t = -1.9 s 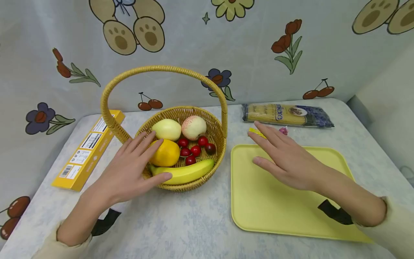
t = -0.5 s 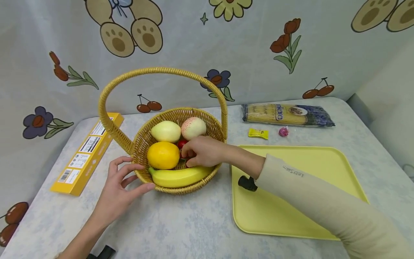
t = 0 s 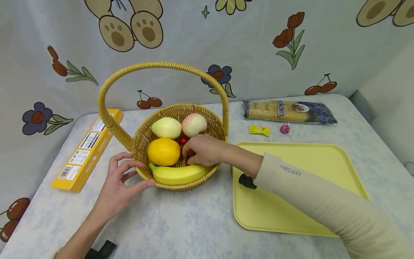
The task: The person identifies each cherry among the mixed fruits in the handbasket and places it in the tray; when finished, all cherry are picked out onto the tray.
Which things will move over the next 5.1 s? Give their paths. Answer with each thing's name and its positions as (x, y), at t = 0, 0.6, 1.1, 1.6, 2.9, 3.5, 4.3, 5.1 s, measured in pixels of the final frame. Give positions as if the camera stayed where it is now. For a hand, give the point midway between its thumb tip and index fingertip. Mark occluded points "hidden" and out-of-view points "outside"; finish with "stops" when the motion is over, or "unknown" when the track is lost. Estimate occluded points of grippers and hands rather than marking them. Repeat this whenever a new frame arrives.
dark red cherry: hidden hidden (188, 149) (224, 145) (264, 160) (262, 152) stops
right hand: (188, 162) (185, 155) (188, 150) (222, 146) (262, 162) (253, 156) (205, 149) (193, 152)

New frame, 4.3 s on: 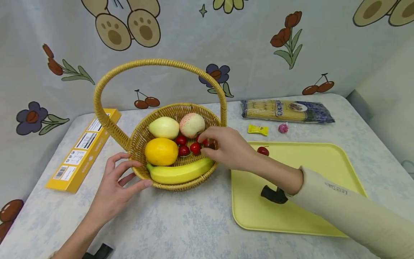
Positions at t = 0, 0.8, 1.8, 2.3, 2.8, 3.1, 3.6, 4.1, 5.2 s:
bright red cherry: (195, 148) (192, 148) (195, 145) (213, 145) (250, 145) (266, 147) (276, 150) stops
right hand: (203, 149) (191, 151) (192, 148) (211, 147) (248, 147) (265, 150) (275, 152) (275, 153) (228, 150)

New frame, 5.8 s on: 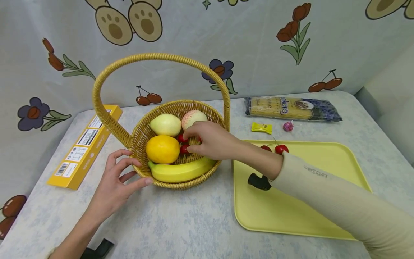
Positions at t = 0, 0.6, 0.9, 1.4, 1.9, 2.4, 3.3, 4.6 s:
dark red cherry: (184, 149) (185, 150) (185, 151) (191, 145) (214, 143) (267, 142) (296, 151) hidden
right hand: (188, 145) (187, 153) (186, 153) (190, 148) (213, 146) (267, 146) (298, 152) (239, 152)

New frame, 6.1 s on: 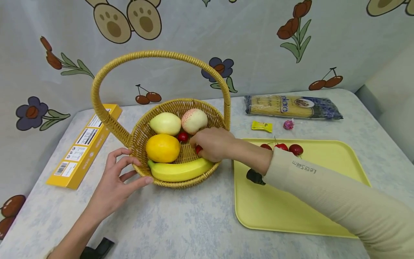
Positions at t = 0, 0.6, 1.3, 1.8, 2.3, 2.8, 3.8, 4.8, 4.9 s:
two-tone red cherry: (199, 150) (195, 149) (200, 148) (218, 151) (282, 147) (308, 146) (308, 151) hidden hidden
right hand: (200, 153) (192, 152) (195, 155) (213, 154) (281, 149) (309, 146) (308, 150) (266, 157) (255, 158)

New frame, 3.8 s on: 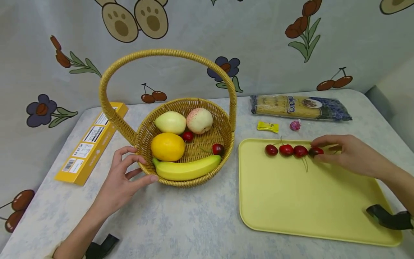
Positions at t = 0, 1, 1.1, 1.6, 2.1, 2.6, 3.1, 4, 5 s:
blackish red cherry: (218, 150) (218, 150) (218, 150) (218, 150) (211, 150) (204, 150) (199, 150) (197, 149) (265, 152)
right hand: (315, 152) (272, 158) (260, 159) (211, 150) (196, 152) (198, 152) (198, 154) (193, 155) (266, 157)

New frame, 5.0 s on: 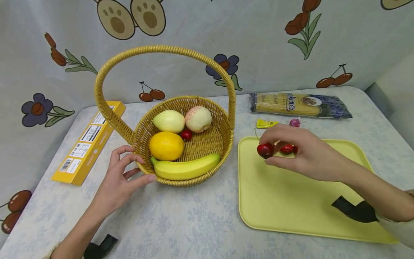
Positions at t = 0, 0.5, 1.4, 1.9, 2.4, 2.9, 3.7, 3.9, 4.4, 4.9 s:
blackish red cherry: (265, 150) (284, 156) (280, 161) (279, 158) hidden hidden hidden hidden hidden hidden
red cherry: (186, 135) (186, 135) (186, 135) (186, 135) (186, 135) (186, 135) (186, 136) (188, 141) (190, 145) (191, 138)
right hand: (266, 156) (285, 162) (283, 165) (273, 159) (235, 155) (200, 143) (186, 143) (187, 144) (189, 146) (188, 141)

